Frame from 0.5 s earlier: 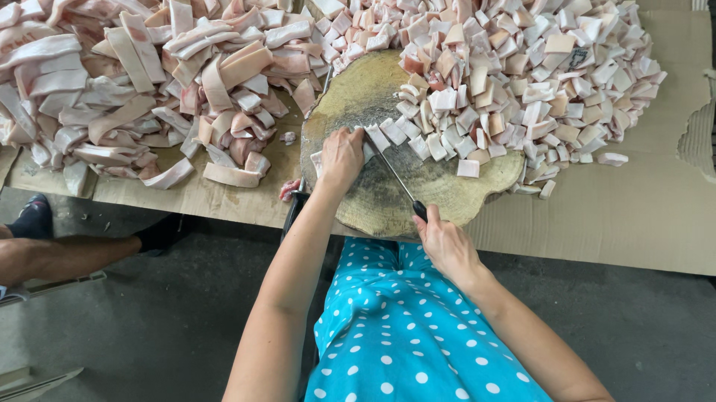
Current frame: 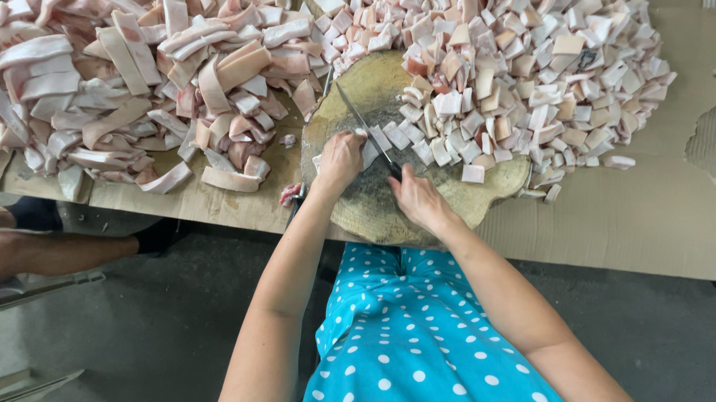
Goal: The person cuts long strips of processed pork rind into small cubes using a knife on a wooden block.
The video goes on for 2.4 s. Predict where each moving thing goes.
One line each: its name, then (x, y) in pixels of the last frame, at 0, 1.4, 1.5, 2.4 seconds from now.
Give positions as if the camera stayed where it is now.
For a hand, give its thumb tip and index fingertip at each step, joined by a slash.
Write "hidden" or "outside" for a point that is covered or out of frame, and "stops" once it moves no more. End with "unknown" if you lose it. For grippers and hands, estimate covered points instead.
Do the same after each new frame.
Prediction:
black-handled knife: (370, 134) (401, 173) (395, 176) (361, 123)
right hand: (393, 178)/(406, 176) (420, 209)/(430, 203) (417, 218)/(428, 212) (383, 169)/(396, 164)

